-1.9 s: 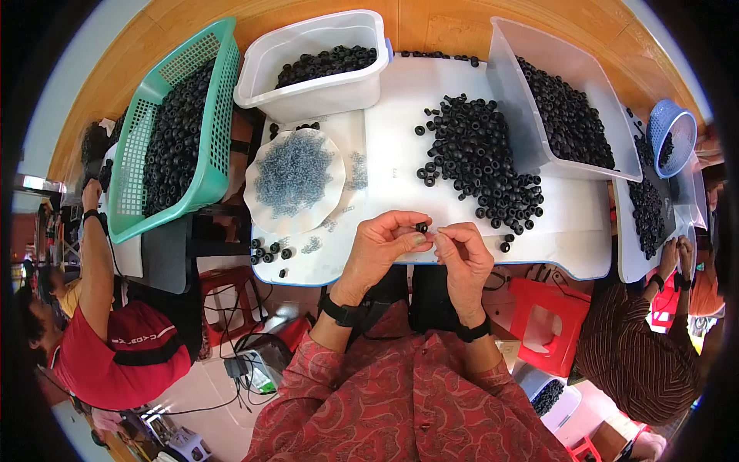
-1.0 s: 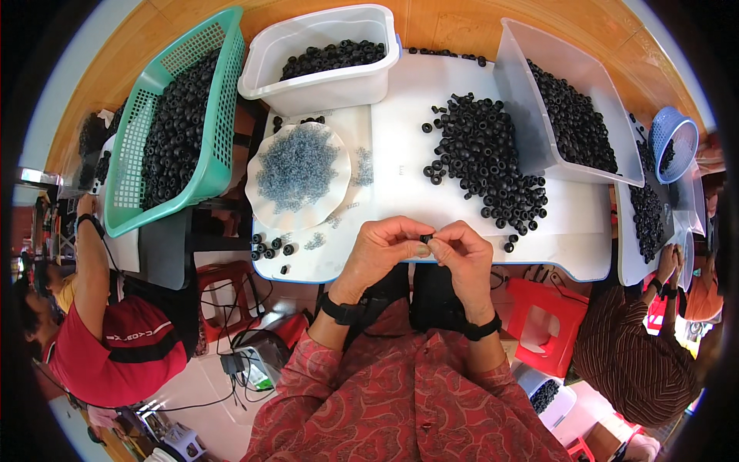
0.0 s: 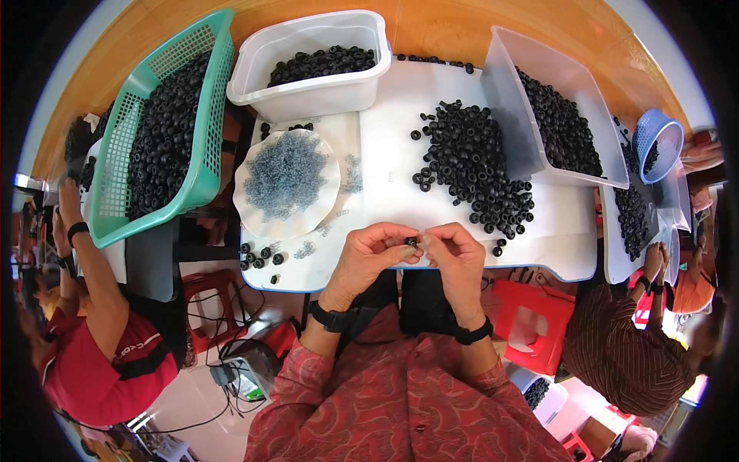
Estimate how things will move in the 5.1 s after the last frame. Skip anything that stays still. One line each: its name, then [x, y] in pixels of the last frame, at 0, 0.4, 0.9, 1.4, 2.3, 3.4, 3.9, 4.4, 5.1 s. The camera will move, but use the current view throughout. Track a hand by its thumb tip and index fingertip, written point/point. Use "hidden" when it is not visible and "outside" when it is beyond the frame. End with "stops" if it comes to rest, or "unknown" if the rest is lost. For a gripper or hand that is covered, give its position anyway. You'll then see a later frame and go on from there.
round black plastic wheel: [411, 241] [406, 238] [406, 236] [408, 236] [404, 231] [403, 234] [396, 230] stops
small black plastic insert: hidden [456, 203] [432, 213] [431, 213] [421, 227] [409, 233] [413, 230] [406, 232] [402, 234]
left hand: [407, 250]/[414, 234] [404, 246]/[411, 229] [403, 244]/[410, 227] [404, 243]/[411, 226] [401, 239]/[409, 222] [396, 235]/[404, 223] [387, 232]/[397, 219] [384, 235]/[396, 222] [382, 237]/[392, 224]
right hand: [426, 238]/[428, 235] [460, 210]/[461, 199] [438, 220]/[444, 206] [436, 218]/[439, 206] [422, 236]/[427, 216] [415, 240]/[412, 226] [417, 234]/[416, 225] [411, 237]/[409, 228] [406, 240]/[404, 230]

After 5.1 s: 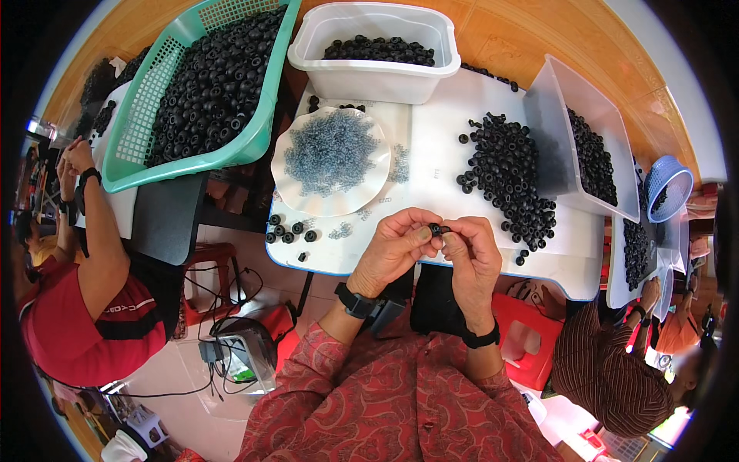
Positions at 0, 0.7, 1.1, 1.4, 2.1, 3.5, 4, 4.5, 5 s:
left hand: [423, 230]/[434, 218] [427, 232]/[437, 217] [424, 227]/[437, 214] [425, 227]/[437, 213] [425, 228]/[438, 216] [435, 232]/[444, 220] [438, 240]/[447, 222] [435, 242]/[443, 228] [428, 235]/[437, 223]

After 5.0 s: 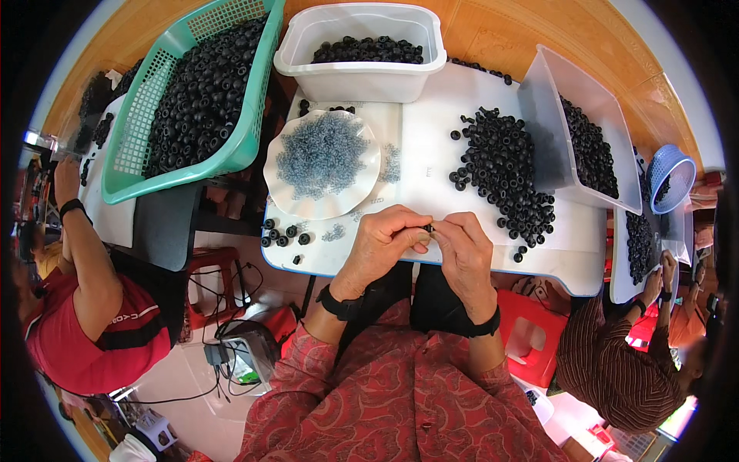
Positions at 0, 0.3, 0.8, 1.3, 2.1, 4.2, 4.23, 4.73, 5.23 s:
round black plastic wheel: [454, 177] [454, 177] [454, 177] [454, 177] [454, 177] [454, 177] [454, 177] [451, 177] [438, 181]
left hand: [422, 234]/[430, 222] [419, 223]/[425, 212] [422, 225]/[427, 214] [424, 226]/[429, 214] [432, 241]/[433, 227] [408, 58]/[402, 60] [412, 70]/[407, 72] [443, 185]/[448, 170] [436, 189]/[435, 175]
right hand: [437, 233]/[437, 227] [429, 223]/[430, 220] [431, 221]/[432, 222] [439, 222]/[437, 220] [408, 236]/[398, 208] [429, 221]/[436, 215] [430, 221]/[436, 215] [434, 220]/[440, 213] [434, 215]/[441, 209]

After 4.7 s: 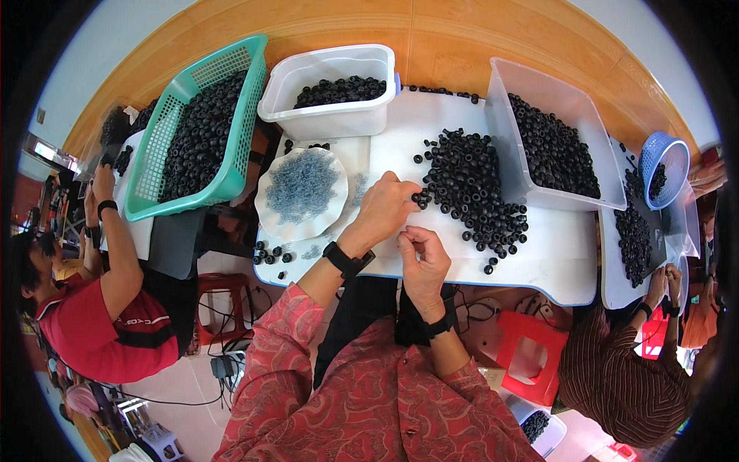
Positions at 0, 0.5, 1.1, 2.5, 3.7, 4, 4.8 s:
round black plastic wheel: [416, 198] [399, 201] [368, 228] [363, 245] [367, 254] [370, 274] [378, 252]
left hand: [412, 206]/[416, 192] [401, 209]/[401, 197] [360, 231]/[370, 219] [356, 247]/[366, 234] [364, 255]/[372, 244] [367, 271]/[377, 265] [374, 253]/[386, 243]
right hand: [402, 238]/[408, 231] [402, 233]/[407, 227] [397, 212]/[403, 199] [396, 210]/[399, 204] [378, 256]/[380, 252] [375, 275]/[383, 270] [440, 216]/[440, 201]

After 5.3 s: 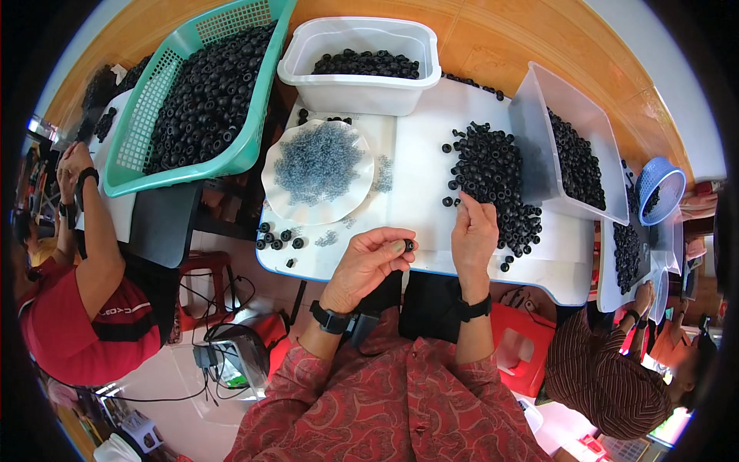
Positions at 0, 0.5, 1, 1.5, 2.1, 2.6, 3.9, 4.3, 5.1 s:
round black plastic wheel: [408, 245] [409, 244] [408, 242] [409, 242] [410, 243] hidden [408, 241] [402, 242] [390, 247]
small black plastic insert: [457, 202] [456, 208] [439, 230] [420, 242] [418, 244] hidden [417, 244] [410, 244] [398, 250]
right hand: [461, 209]/[462, 201] [459, 211]/[459, 206] [444, 235]/[442, 229] [426, 249]/[425, 239] [422, 251]/[422, 240] unknown

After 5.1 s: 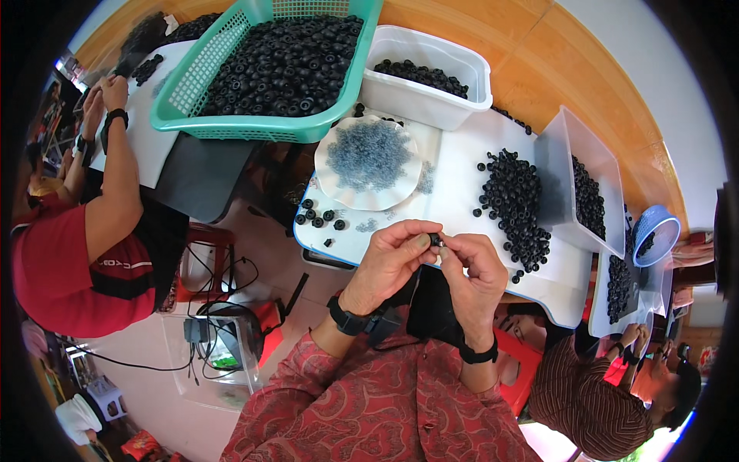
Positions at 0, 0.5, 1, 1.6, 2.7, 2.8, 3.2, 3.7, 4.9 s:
left hand: [423, 238]/[436, 224] [420, 243]/[429, 229] [423, 238]/[431, 230] [429, 230]/[435, 224] [439, 226]/[444, 220] [441, 232]/[446, 219] [445, 248]/[448, 228] [447, 245]/[451, 225] [432, 228]/[439, 216]
right hand: [444, 251]/[448, 240] [438, 253]/[441, 245] [440, 248]/[442, 237] [442, 241]/[444, 231] [455, 231]/[454, 220] [456, 230]/[456, 212] [432, 228]/[422, 202] [431, 224]/[424, 211] [440, 225]/[441, 224]

